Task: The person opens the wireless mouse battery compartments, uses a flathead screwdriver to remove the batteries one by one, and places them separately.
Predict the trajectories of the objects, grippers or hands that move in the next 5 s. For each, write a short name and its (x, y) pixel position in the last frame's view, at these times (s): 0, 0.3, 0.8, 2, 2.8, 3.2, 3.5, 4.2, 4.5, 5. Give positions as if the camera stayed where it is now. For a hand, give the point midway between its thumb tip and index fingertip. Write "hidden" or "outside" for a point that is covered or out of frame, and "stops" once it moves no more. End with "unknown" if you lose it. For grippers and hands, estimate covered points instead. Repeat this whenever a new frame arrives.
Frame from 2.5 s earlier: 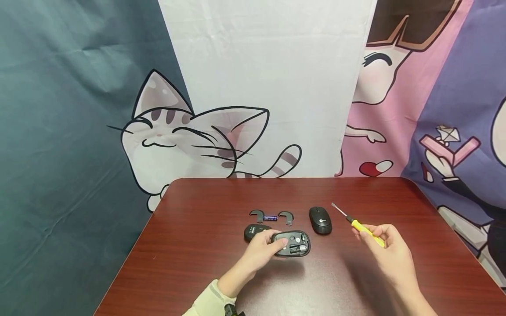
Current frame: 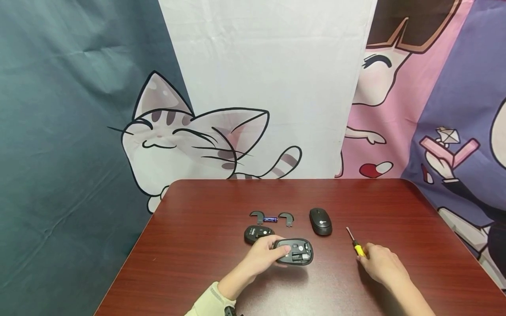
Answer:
black wireless mouse: (293, 251) (292, 250) (291, 247) (291, 243) (294, 240) (294, 240) (295, 241) (296, 243) stops
black and white battery: (301, 256) (300, 255) (299, 252) (299, 246) (301, 244) (301, 245) (302, 246) (304, 247) stops
left hand: (291, 249) (290, 248) (289, 244) (288, 239) (289, 237) (289, 237) (290, 237) (292, 239) stops
right hand: (362, 259) (361, 259) (359, 249) (335, 241) (320, 245) (315, 247) (314, 249) (310, 251) stops

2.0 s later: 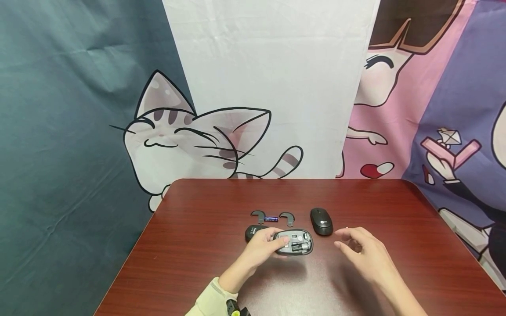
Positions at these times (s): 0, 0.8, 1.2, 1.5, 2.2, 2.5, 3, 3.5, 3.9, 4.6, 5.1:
black wireless mouse: (293, 242) (295, 240) (295, 240) (296, 241) (297, 243) (297, 243) (296, 245) (294, 244) (293, 244) (295, 249) (302, 249)
black and white battery: (300, 246) (302, 243) (302, 244) (303, 245) (305, 247) (305, 248) (304, 249) (307, 247) (310, 243) (312, 230) (309, 221)
left hand: (289, 239) (290, 237) (290, 236) (291, 236) (293, 238) (293, 239) (293, 241) (290, 240) (289, 241) (292, 247) (297, 246)
right hand: (336, 241) (321, 244) (316, 246) (315, 249) (312, 250) (312, 252) (311, 253) (316, 250) (319, 246) (320, 233) (316, 223)

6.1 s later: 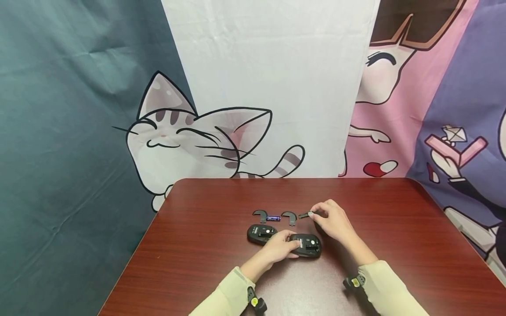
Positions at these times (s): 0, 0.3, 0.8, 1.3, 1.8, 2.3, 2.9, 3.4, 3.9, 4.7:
left hand: (300, 242) (300, 242) (299, 242) (296, 241) (296, 238) (297, 239) (299, 233) (318, 227) (322, 224) (322, 222)
right hand: (312, 215) (310, 215) (309, 217) (311, 219) (311, 220) (313, 217) (330, 213) (332, 220) stops

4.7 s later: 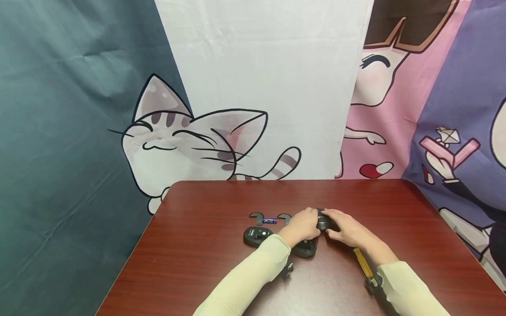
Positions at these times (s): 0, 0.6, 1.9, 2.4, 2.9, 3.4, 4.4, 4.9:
black wireless mouse: (323, 221) (320, 214) (313, 225) (312, 235) (307, 243) (306, 251) stops
curved black battery cover: hidden hidden (316, 210) (314, 218) (310, 226) (310, 233) stops
left hand: (318, 224) (317, 214) (313, 213) (310, 222) (305, 228) (303, 234) (304, 240) (301, 241)
right hand: (326, 222) (325, 215) (319, 215) (316, 225) (311, 232) (310, 238) (310, 236) (311, 227)

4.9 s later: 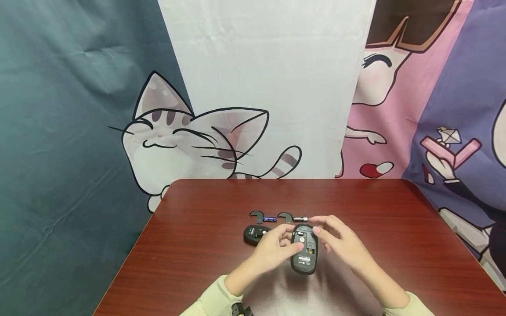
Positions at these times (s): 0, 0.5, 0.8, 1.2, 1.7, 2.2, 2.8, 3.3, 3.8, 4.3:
black wireless mouse: (304, 248) (304, 250) (304, 250) (303, 251) (302, 253) (299, 254) (297, 261) (299, 264) (300, 266) (300, 268)
curved black battery cover: (309, 231) (308, 231) (306, 230) (305, 230) (306, 229) (314, 226) (321, 217) stops
left hand: (302, 239) (301, 240) (301, 240) (300, 241) (299, 242) (296, 244) (295, 250) (296, 252) (297, 255) (299, 256)
right hand: (312, 226) (309, 228) (307, 231) (307, 231) (308, 231) (317, 229) (324, 220) (322, 217) stops

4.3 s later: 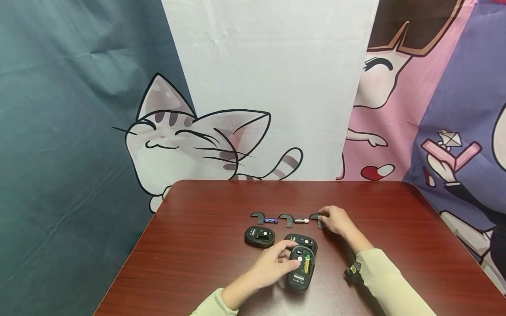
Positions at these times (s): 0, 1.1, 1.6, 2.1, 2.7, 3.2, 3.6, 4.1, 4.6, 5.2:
yellow-handled flathead screwdriver: (356, 257) (356, 257) (356, 257) (356, 257) (352, 257) (354, 257) (359, 249) (359, 248) (357, 246) hidden
black wireless mouse: (300, 269) (294, 255) (292, 247) (292, 244) (292, 245) (291, 242) (290, 241) stops
left hand: (300, 257) (295, 250) (291, 242) (290, 238) (289, 242) (289, 238) (288, 237) (287, 237) (288, 235) (289, 232)
right hand: (320, 217) (336, 219) (354, 231) (360, 247) (360, 261) (365, 265) (371, 256) (376, 243) (379, 232) (373, 231)

